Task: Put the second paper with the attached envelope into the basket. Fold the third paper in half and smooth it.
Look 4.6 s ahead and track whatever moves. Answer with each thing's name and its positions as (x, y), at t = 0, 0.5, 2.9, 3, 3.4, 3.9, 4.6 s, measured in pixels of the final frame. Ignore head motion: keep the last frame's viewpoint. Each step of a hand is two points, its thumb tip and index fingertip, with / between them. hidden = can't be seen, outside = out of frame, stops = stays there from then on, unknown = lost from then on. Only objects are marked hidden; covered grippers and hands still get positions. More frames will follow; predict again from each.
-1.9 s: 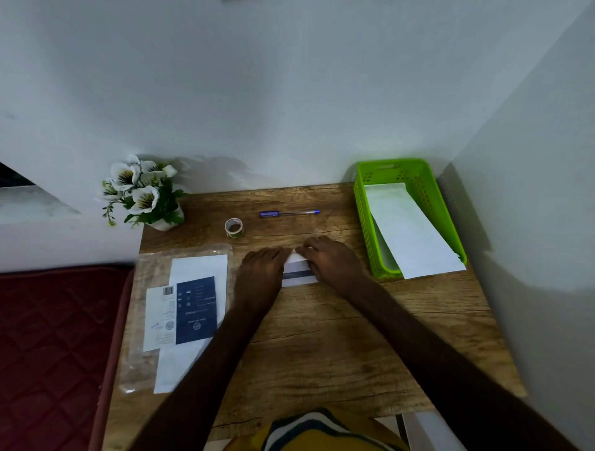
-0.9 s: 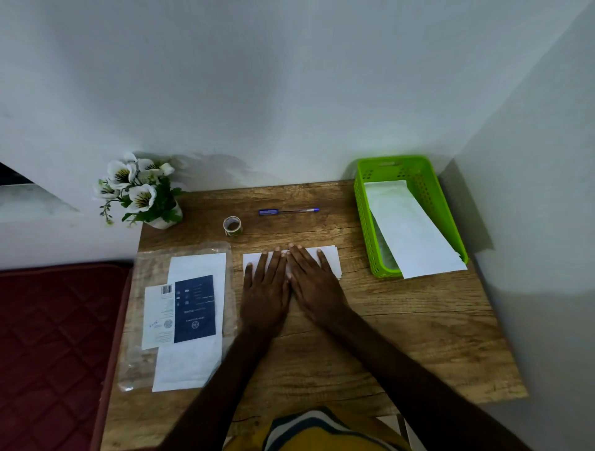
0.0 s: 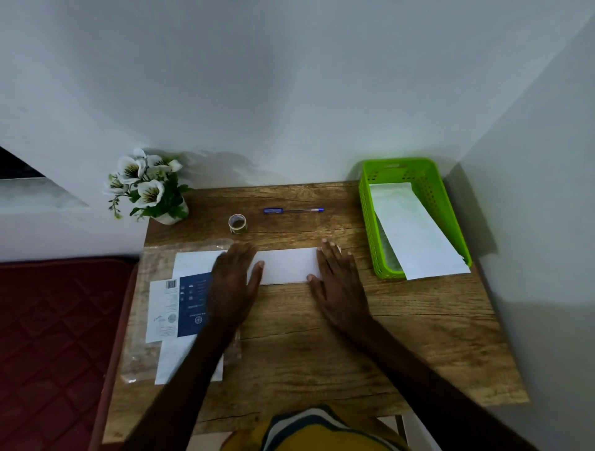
long white envelope: (192, 316) (192, 316) (182, 305) (217, 308) (245, 301) (231, 280) (224, 277)
left hand: (261, 264)/(252, 247) (177, 287)/(175, 265) unknown
right hand: (313, 274)/(321, 246) (218, 376)/(220, 352) (229, 243)/(211, 215) (254, 250)/(237, 223) (296, 264)/(295, 262) (287, 291)/(285, 294) (303, 280)/(318, 267)

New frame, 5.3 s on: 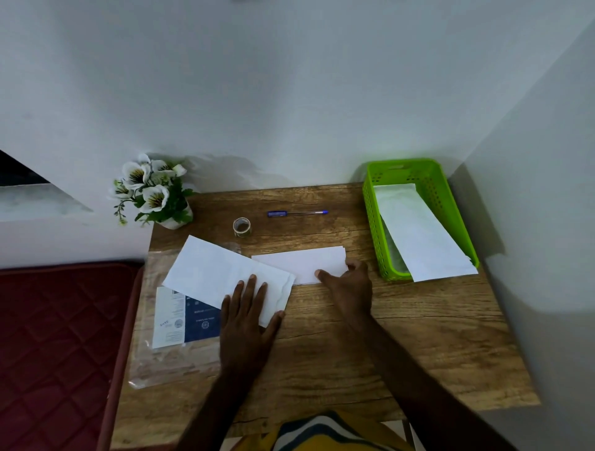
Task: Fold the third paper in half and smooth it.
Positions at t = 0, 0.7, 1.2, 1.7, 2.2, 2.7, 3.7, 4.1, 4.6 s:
folded white paper: (300, 266) (300, 264) (318, 249) (329, 294) (328, 301) (327, 296) (303, 301) (293, 299) (296, 303)
long white envelope: (229, 280) (228, 280) (229, 279) (230, 279) (227, 278) (228, 279) (230, 278) (235, 278) (241, 276)
left hand: (279, 312)/(261, 281) (279, 311)/(260, 281) (279, 309)/(261, 280) (274, 319)/(260, 297) (271, 313)/(260, 302) (271, 313)/(262, 304) (272, 314)/(266, 306) (277, 317)/(271, 306) (281, 316)/(275, 308)
right hand: (315, 270)/(347, 260) (329, 263)/(339, 261) (351, 238)/(347, 236) (368, 275)/(363, 276) (372, 288)/(372, 282) (372, 287)/(371, 281) (343, 300)/(342, 303) (327, 297)/(323, 301) (307, 297)/(305, 302)

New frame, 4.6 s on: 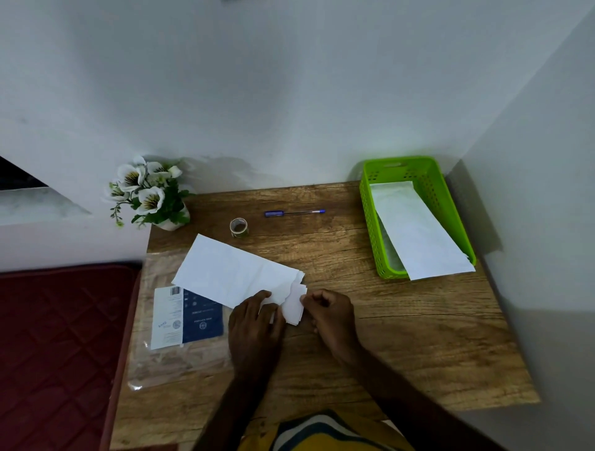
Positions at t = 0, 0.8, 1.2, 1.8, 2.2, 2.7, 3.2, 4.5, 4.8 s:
long white envelope: (238, 276) (238, 280) (236, 281) (235, 281) (235, 281) (235, 281) (236, 280) (236, 287) (235, 289)
left hand: (279, 316)/(272, 308) (286, 316)/(277, 310) (281, 313)/(280, 306) (288, 327)/(288, 310) (290, 327)/(289, 311) (289, 328)/(289, 311) (289, 329)/(290, 316) (297, 261)/(297, 267) (293, 258)/(292, 260)
right hand: (304, 296)/(303, 302) (289, 300)/(299, 283) (301, 300)/(299, 285) (292, 293)/(292, 288) (299, 269)/(312, 273) (292, 285)/(311, 279) (303, 278)/(312, 282) (295, 265)/(291, 277) (292, 279)/(294, 295)

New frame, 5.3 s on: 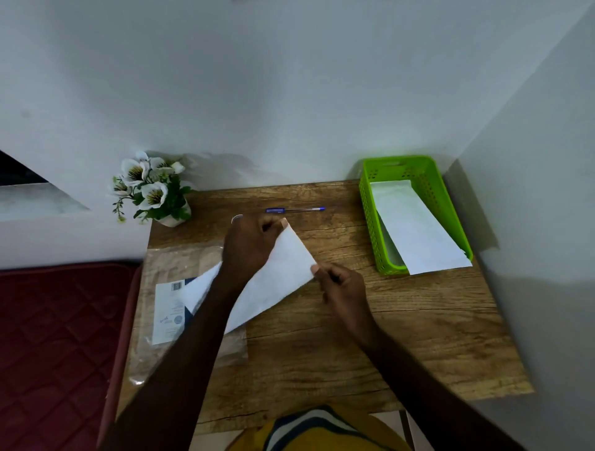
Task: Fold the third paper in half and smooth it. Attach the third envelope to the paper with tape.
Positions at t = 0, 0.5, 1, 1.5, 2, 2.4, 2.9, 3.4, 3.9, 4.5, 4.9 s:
long white envelope: (251, 278) (302, 303) stops
small tape roll: (236, 220) (236, 220) (236, 220) (236, 220) (246, 220) (257, 227) (269, 240) (271, 246) (281, 244) (277, 253) (276, 258)
left hand: (281, 219)/(282, 218) (264, 245)/(264, 248) (261, 244)/(255, 244) (222, 236)/(228, 222) (245, 229)/(236, 224) (256, 227)/(258, 228) (261, 238)/(271, 240) (262, 238)/(272, 250) (277, 259)/(279, 246) (273, 251)/(277, 252) (272, 252)/(276, 252)
right hand: (315, 267)/(309, 270) (317, 236)/(315, 238) (315, 246)/(312, 241) (315, 247)/(311, 241) (316, 247)/(312, 240) (316, 243)/(311, 238) (281, 242)/(282, 228) (280, 253)/(282, 235) (294, 247)/(293, 231) (285, 255)/(286, 242) (287, 253)/(286, 243)

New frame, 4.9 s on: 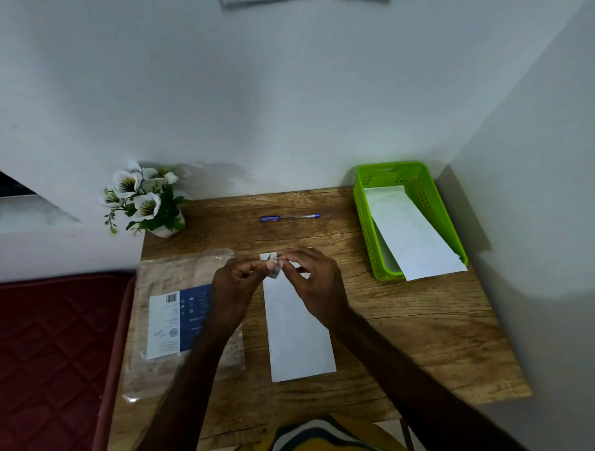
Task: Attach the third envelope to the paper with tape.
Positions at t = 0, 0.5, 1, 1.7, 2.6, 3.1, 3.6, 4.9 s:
small tape roll: (272, 267) (274, 269) (257, 250) (235, 232) stops
small piece of printed tape: hidden (282, 258) (295, 248) (294, 254) (288, 250) (299, 256) (309, 252) (308, 252)
left hand: (268, 261)/(272, 261) (267, 264)/(269, 264) (252, 252)/(251, 251) (282, 264)/(267, 252) (286, 250)/(283, 252) (291, 253)/(294, 256) (303, 250)/(301, 252) (305, 248)/(303, 252)
right hand: (283, 261)/(282, 251) (291, 253)/(287, 251) (302, 252)/(301, 249) (299, 258)/(298, 257) (304, 254)/(302, 256) (302, 258)/(302, 264) (312, 256)/(311, 268) (307, 251)/(307, 268)

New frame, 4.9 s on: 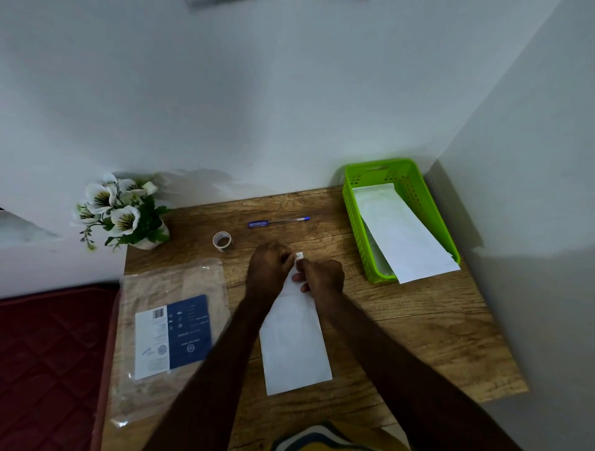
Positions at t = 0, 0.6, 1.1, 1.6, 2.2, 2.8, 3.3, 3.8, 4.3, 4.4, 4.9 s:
long white envelope: (292, 322) (292, 322) (292, 322) (292, 322) (292, 322) (283, 323) (283, 323) (284, 319) (282, 312) stops
small piece of printed tape: (298, 258) (299, 258) (297, 260) (297, 260) (297, 260) (296, 264) (296, 264) (294, 257) (293, 250) stops
left hand: (295, 254)/(293, 257) (295, 256)/(294, 260) (287, 251)/(286, 252) (289, 252)/(289, 254) (289, 252)/(287, 253) (264, 259)/(254, 255) (266, 262)/(256, 261) (264, 255)/(265, 257) (253, 248)/(257, 253) (254, 247)/(257, 252) (247, 247)/(252, 250)
right hand: (298, 257)/(299, 274) (296, 258)/(299, 275) (295, 268)/(301, 281) (298, 252)/(303, 280) (301, 251)/(304, 283) (299, 264)/(303, 283) (298, 263)/(303, 283) (294, 250)/(294, 263) (290, 257)/(287, 265) (291, 255)/(287, 265) (286, 276)/(285, 274)

